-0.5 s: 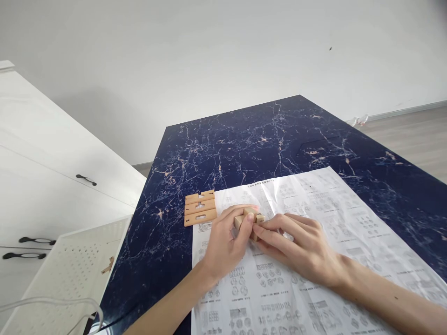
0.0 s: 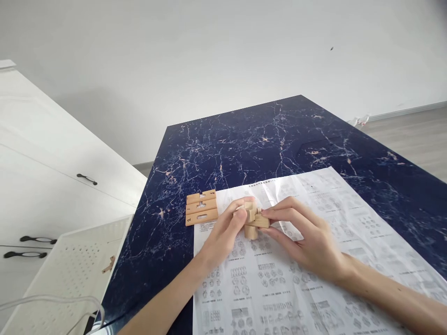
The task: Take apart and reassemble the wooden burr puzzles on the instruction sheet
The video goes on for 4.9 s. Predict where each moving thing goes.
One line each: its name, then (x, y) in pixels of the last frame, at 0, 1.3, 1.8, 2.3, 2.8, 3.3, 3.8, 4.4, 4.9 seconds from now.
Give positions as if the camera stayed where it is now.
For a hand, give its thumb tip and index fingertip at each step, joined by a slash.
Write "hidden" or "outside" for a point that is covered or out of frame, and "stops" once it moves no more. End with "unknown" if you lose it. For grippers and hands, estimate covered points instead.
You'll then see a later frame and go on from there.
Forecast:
notched light wooden puzzle bar: (257, 221) (251, 226) (263, 227) (265, 190) (260, 214) hidden hidden hidden hidden
notched light wooden puzzle bar with black mark: hidden (251, 228) (248, 225) (236, 194) (250, 200) (254, 202) (255, 218) (254, 213) (248, 209)
notched light wooden puzzle bar: hidden (247, 216) (251, 216) (242, 201) (246, 203) (255, 209) (250, 214) (256, 213) (260, 201)
right hand: (266, 226)/(263, 218) (268, 229)/(263, 220) (275, 226)/(270, 217) (278, 192)/(275, 195) (263, 210)/(260, 211) (262, 216)/(263, 227) unknown

